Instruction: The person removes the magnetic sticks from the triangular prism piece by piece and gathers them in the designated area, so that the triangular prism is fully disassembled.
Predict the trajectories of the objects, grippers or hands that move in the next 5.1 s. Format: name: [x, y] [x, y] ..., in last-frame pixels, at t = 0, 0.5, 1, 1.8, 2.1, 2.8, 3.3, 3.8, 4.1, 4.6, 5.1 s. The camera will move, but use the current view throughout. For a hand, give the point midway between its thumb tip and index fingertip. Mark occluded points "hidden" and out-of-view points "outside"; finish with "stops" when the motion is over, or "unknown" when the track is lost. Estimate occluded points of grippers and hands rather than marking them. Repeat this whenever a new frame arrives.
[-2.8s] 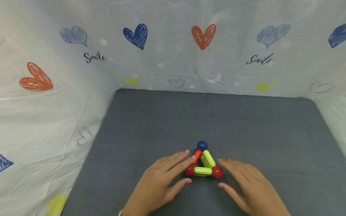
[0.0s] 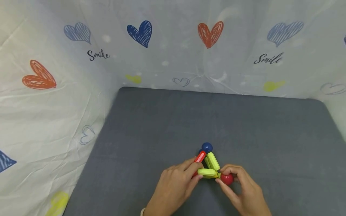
red magnetic ball: [227, 178] [240, 161] [237, 130] [235, 107] stops
short lime magnetic stick: [214, 161] [214, 161] [214, 161] [214, 161] [214, 161] [214, 161] [205, 157] [212, 152] [213, 150] [221, 141] [218, 117]
left hand: [201, 174] [200, 173] [196, 170] stops
right hand: [220, 179] [233, 161] [233, 132] [231, 109] [230, 108] [207, 139] [203, 156] [206, 150] [205, 148] [215, 140] [217, 118]

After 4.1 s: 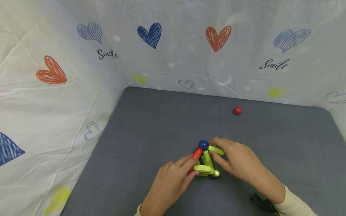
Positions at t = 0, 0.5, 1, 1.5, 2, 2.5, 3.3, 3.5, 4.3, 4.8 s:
short lime magnetic stick: [217, 150] [225, 142] [222, 120] [217, 111] [216, 108] stops
right hand: [208, 150] [218, 142] [220, 121] [216, 111] [216, 108] [208, 113] [203, 170] [202, 171] [203, 175] [204, 179]

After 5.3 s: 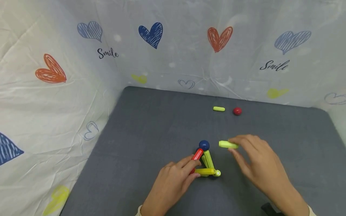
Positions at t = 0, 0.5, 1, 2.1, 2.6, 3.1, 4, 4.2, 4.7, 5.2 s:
short lime magnetic stick: [228, 145] [222, 119] [219, 115] stops
short lime magnetic stick: [217, 173] [217, 173] [217, 173] [217, 173] [217, 173] [217, 173] [225, 172] [226, 173] [224, 174] [224, 175]
right hand: [227, 147] [222, 121] [219, 115] [219, 115] [221, 130] [216, 172] [224, 175] [225, 175] [216, 176] [216, 177]

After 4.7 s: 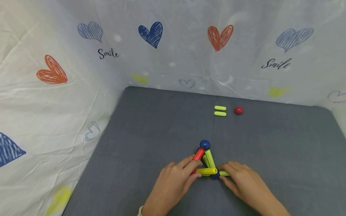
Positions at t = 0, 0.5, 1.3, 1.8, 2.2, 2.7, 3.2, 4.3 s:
short lime magnetic stick: [225, 173] [225, 174] [229, 149] [221, 125] [219, 121] stops
right hand: [217, 176] [218, 177] [224, 151] [217, 127] [216, 122] [216, 121] [216, 120] [201, 180]

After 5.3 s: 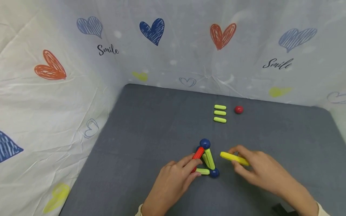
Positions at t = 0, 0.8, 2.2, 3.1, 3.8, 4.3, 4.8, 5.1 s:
long yellow magnetic stick: [234, 158] [256, 118] [260, 114] stops
blue magnetic ball: [205, 144] [205, 144] [205, 144] [215, 157] [214, 162] [215, 162] [220, 160] [228, 145]
magnetic stick and ball prism: [205, 163] [205, 163] [205, 163] [200, 168] stops
left hand: [200, 171] [200, 171] [202, 171] [192, 156] [194, 157] stops
right hand: [229, 160] [256, 119] [226, 126] [210, 159] [211, 165] [211, 164] [214, 162] [223, 148]

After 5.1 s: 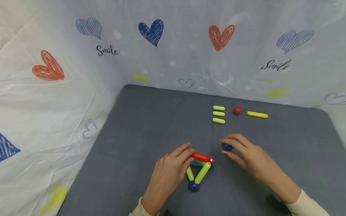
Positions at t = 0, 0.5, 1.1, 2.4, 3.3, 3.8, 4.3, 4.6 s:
blue magnetic ball: [227, 146] [240, 122] [237, 121] stops
short red magnetic stick: [200, 157] [200, 157] [200, 157] [199, 157] [201, 155] [215, 149] [221, 130] [221, 129]
right hand: [222, 149] [236, 125] [234, 123] [198, 156] [199, 156] [211, 151] [219, 133] [218, 130]

